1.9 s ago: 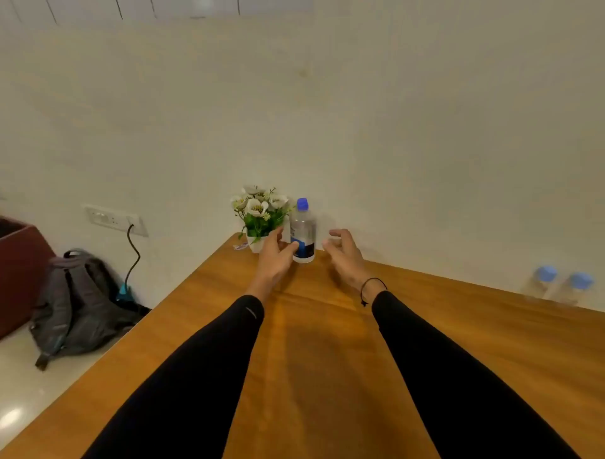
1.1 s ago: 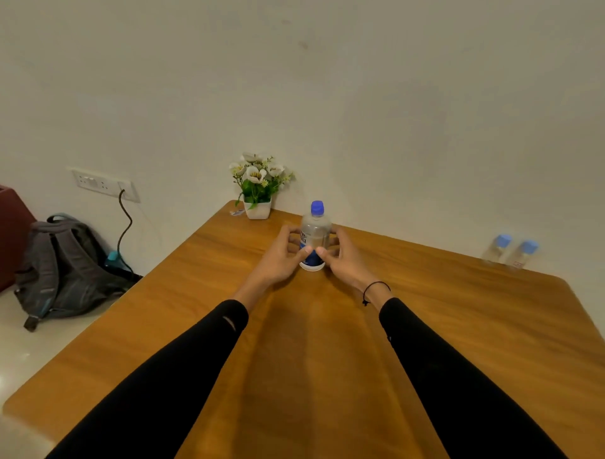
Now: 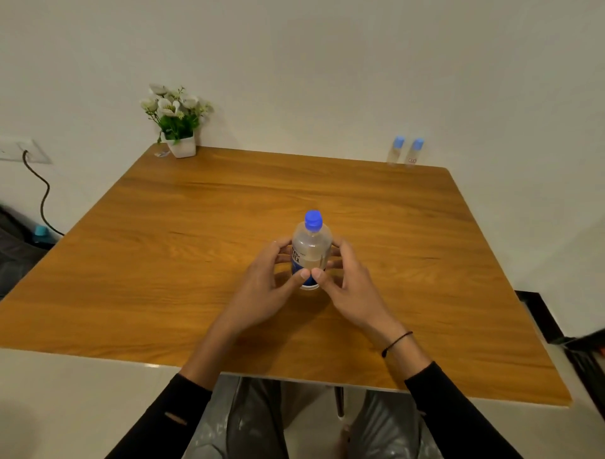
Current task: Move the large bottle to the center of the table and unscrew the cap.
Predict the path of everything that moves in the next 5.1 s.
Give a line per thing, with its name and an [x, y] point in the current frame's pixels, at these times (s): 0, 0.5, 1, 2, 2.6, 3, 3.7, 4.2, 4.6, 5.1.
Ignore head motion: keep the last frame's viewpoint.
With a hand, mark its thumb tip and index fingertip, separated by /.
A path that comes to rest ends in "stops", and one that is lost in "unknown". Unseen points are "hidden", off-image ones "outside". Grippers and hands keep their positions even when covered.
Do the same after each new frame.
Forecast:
left hand: [310, 270]/[300, 235] [332, 251]/[312, 209] [331, 253]/[314, 220] [326, 257]/[316, 220] [329, 257]/[315, 225] [329, 256]/[315, 221] [328, 257]/[313, 219] [328, 257]/[315, 221] stops
right hand: [310, 268]/[321, 237] [289, 226]/[306, 208] [311, 252]/[290, 222] [291, 238]/[293, 196] [317, 237]/[308, 219] [302, 222]/[311, 212] [293, 232]/[303, 206] [309, 229]/[311, 215] [315, 234]/[312, 214] [300, 257]/[288, 188]

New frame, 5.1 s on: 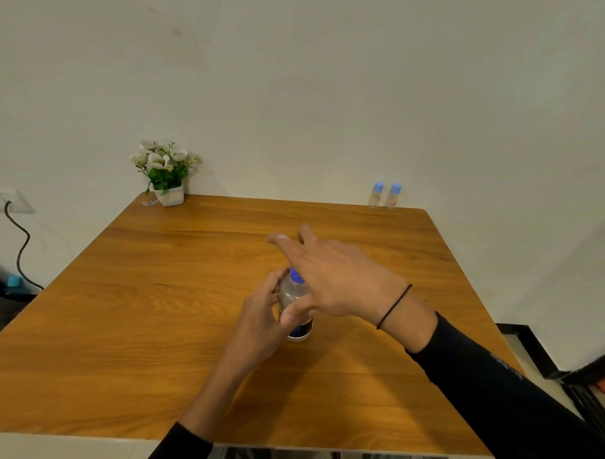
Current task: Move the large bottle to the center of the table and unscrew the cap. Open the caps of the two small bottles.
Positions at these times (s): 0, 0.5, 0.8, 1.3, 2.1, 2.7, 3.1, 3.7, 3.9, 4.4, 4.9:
large clear bottle with blue label: [296, 307] [296, 308] [297, 306] [289, 297] [284, 296] stops
dark blue bottle cap: [297, 274] [295, 274] [298, 261] [330, 284] [326, 298] stops
small clear bottle: [374, 200] [374, 200] [374, 200] [374, 200] [374, 200] [374, 200] [361, 194] [298, 191] [291, 201] [297, 216] [292, 218]
small light blue cap: [378, 187] [378, 187] [378, 187] [378, 187] [378, 187] [378, 187] [366, 182] [305, 170] [306, 191] [319, 206] [314, 208]
left hand: [311, 310]/[298, 276] [314, 309]/[305, 283] [316, 309]/[301, 273] [305, 302]/[291, 258] [263, 236]/[271, 232] [318, 218]/[317, 211] [314, 219]/[314, 209] [306, 192]/[305, 188] [309, 206]/[303, 191] [316, 219]/[310, 204] [308, 223]/[300, 204]
right hand: [286, 312]/[273, 243] [275, 291]/[280, 248] [302, 272]/[280, 258] [329, 291]/[335, 288] [340, 272]/[350, 256] [362, 201]/[379, 202] [360, 193]/[365, 200] [306, 206]/[307, 196] [308, 176]/[316, 183] [318, 220]/[304, 202] [297, 223]/[311, 162]

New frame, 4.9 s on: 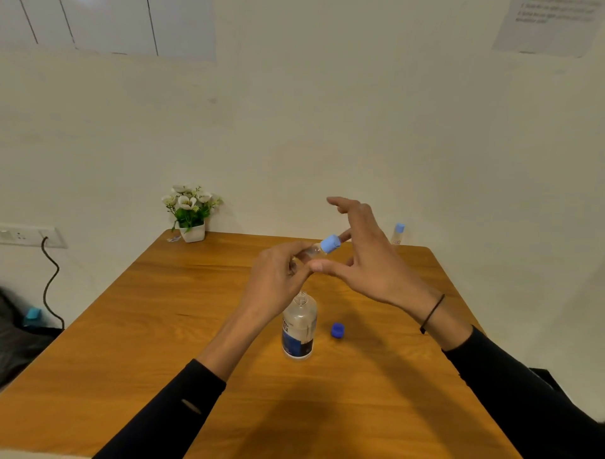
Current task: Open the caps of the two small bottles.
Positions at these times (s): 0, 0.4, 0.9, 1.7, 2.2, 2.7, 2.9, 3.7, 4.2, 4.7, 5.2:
small clear bottle: [310, 253] [309, 253] [315, 253] [319, 253] [321, 253] [297, 266] [305, 284] stops
small light blue cap: [330, 244] [331, 244] [335, 247] [344, 245] [345, 246] [358, 285] [358, 309] stops
small clear bottle: [395, 239] [395, 239] [395, 239] [395, 239] [395, 239] [395, 239] [395, 239] [395, 239] [389, 237] [336, 248] [315, 280]
small light blue cap: [399, 228] [399, 228] [399, 228] [399, 228] [399, 228] [399, 228] [399, 228] [399, 228] [394, 226] [354, 225] [333, 272]
left hand: [323, 257]/[316, 241] [325, 257]/[318, 241] [330, 259]/[320, 243] [335, 260]/[328, 244] [334, 260]/[326, 246] [303, 267]/[305, 262] [309, 290]/[312, 283] [275, 298]/[291, 271] [277, 275]/[282, 250] [346, 255]/[337, 224] [329, 285]/[321, 263]
right hand: [315, 257]/[326, 207] [320, 248]/[333, 210] [331, 237]/[338, 235] [336, 242]/[338, 241] [341, 245]/[342, 240] [356, 285]/[362, 285] [354, 308]/[361, 306] [382, 243]/[410, 236] [380, 237]/[391, 230] [340, 226]/[347, 229] [335, 259]/[343, 263]

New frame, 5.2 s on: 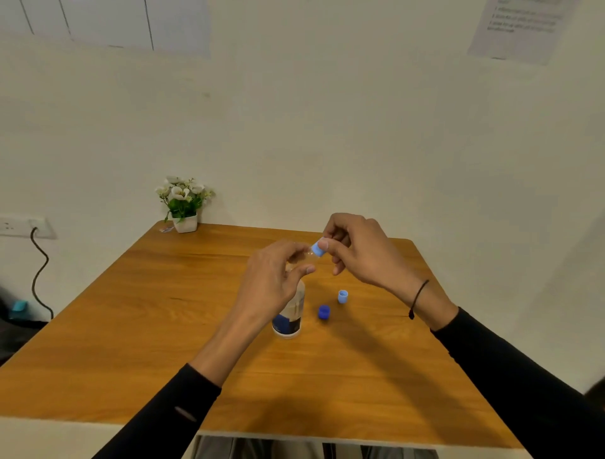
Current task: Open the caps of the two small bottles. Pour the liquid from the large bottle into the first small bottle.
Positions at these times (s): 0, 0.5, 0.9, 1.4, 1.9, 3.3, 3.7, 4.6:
small clear bottle: [302, 258] [298, 267] [297, 270] [301, 268] [305, 267] [251, 310] [246, 328] [243, 296]
small light blue cap: [319, 249] [318, 254] [316, 258] [319, 257] [328, 249] [364, 315] stops
left hand: [315, 262]/[308, 243] [312, 271]/[308, 255] [310, 275]/[305, 257] [311, 273]/[306, 257] [311, 274]/[307, 256] [256, 315]/[249, 298] [252, 335]/[246, 321] [253, 305]/[249, 281]
right hand: [321, 238]/[328, 242] [307, 251]/[316, 247] [308, 252]/[316, 246] [315, 264]/[306, 243] [332, 254]/[323, 248] [355, 310]/[375, 283] [277, 324]/[310, 276] [274, 324]/[289, 262]

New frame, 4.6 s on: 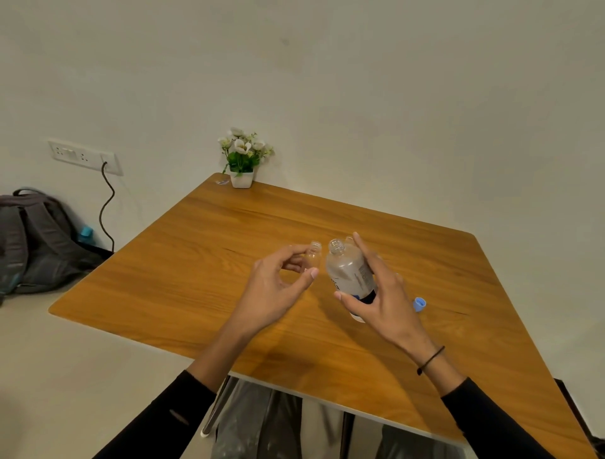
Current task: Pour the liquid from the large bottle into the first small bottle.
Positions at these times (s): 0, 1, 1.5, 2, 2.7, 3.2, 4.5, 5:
small clear bottle: [311, 259] [311, 272] stops
left hand: [315, 270]/[315, 245] [315, 282]/[314, 259] stops
right hand: [333, 294]/[358, 233] [341, 307]/[349, 244] [343, 308]/[344, 251] [348, 307]/[343, 251] [354, 302]/[344, 247] [357, 301]/[345, 248] stops

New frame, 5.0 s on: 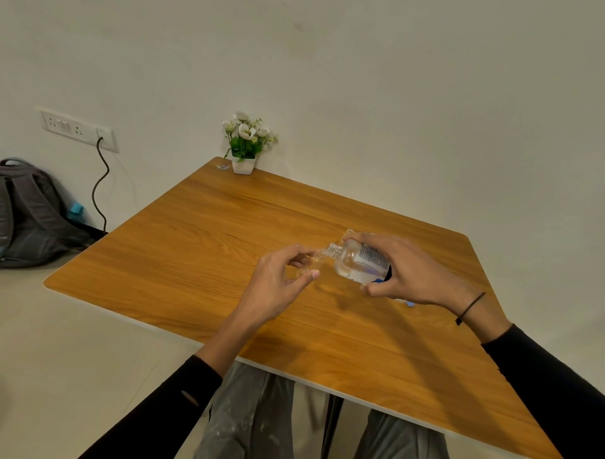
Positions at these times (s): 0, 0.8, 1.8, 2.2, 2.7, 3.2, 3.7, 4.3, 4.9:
large clear bottle with blue label: [364, 262] [365, 262] [363, 259] [363, 259] [364, 259] [364, 258] [365, 259] [361, 265] [347, 264]
small clear bottle: [310, 261] [311, 262] [308, 261] [308, 261] [309, 261] [310, 260] [310, 260] [315, 256] [315, 250]
left hand: [317, 271]/[317, 247] [318, 269]/[318, 245] [317, 269]/[317, 245] [317, 268]/[316, 243] [318, 268]/[318, 244] [318, 267]/[318, 242] [318, 268]/[318, 242] [321, 264]/[319, 241] [318, 256]/[316, 236]
right hand: [358, 289]/[344, 239] [360, 287]/[347, 237] [359, 284]/[345, 236] [359, 284]/[344, 235] [360, 284]/[346, 234] [360, 284]/[345, 234] [360, 283]/[346, 233] [350, 288]/[348, 234] [328, 276]/[352, 234]

